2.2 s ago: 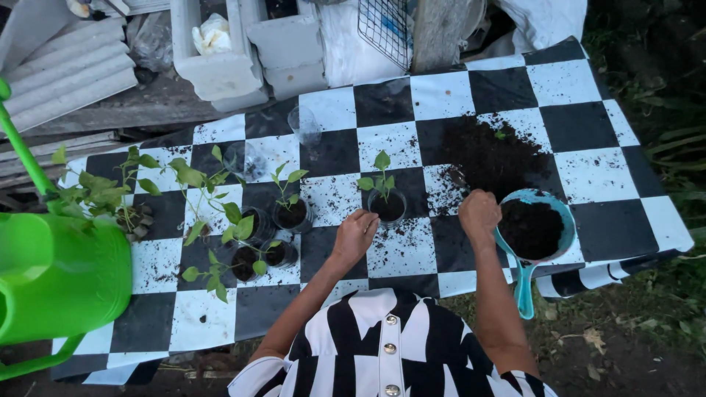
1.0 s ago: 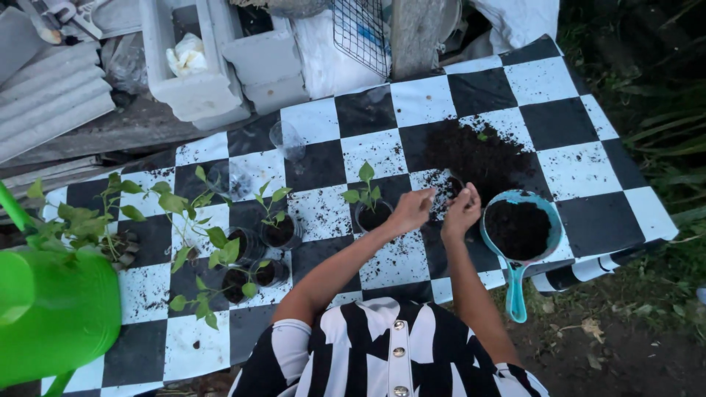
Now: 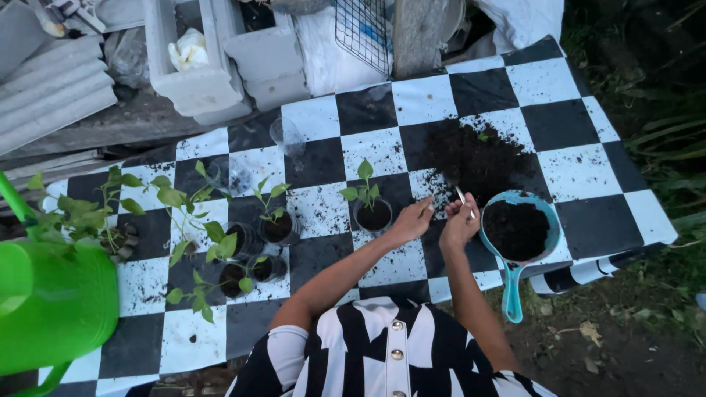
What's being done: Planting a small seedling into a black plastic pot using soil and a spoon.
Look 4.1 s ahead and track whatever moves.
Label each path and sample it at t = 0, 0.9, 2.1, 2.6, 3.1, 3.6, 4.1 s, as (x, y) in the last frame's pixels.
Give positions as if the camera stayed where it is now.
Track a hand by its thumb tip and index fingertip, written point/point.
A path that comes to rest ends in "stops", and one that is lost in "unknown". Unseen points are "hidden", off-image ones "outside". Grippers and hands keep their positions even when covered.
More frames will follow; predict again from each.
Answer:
metal spoon: (458, 191) (455, 188) (437, 198) (416, 212) (401, 218) (387, 223) (373, 236)
left hand: (433, 207)/(434, 196) (431, 219)/(434, 210) (415, 244)/(414, 226) (398, 244)/(398, 228) (368, 232)/(369, 223) (354, 226)/(357, 217) (354, 224)/(356, 215)
right hand: (470, 203)/(471, 194) (466, 198)/(469, 190) (461, 218)/(458, 208) (443, 225)/(438, 217) (426, 229)/(418, 221) (402, 233)/(394, 228) (386, 243)/(376, 233)

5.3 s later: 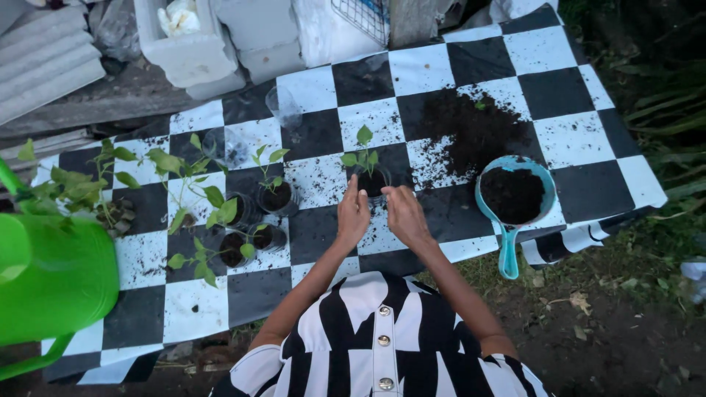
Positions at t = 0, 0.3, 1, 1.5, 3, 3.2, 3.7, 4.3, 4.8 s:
small plastic pot with seedling: (372, 183) (372, 183) (372, 183) (372, 183) (372, 183) (372, 185) (372, 183) (356, 190) (315, 210)
left hand: (362, 191)/(353, 172) (357, 190)/(347, 172) (348, 176)/(339, 164) (353, 178)/(348, 168) (359, 186)/(352, 174) (360, 186)/(352, 176) (360, 186)/(354, 177) (343, 191)/(339, 182) (308, 218)/(303, 207)
right hand: (388, 196)/(381, 188) (392, 195)/(383, 186) (383, 179)/(395, 154) (385, 179)/(390, 158) (391, 182)/(390, 163) (389, 184)/(389, 164) (392, 183)/(393, 164) (378, 190)/(376, 170) (341, 209)/(335, 189)

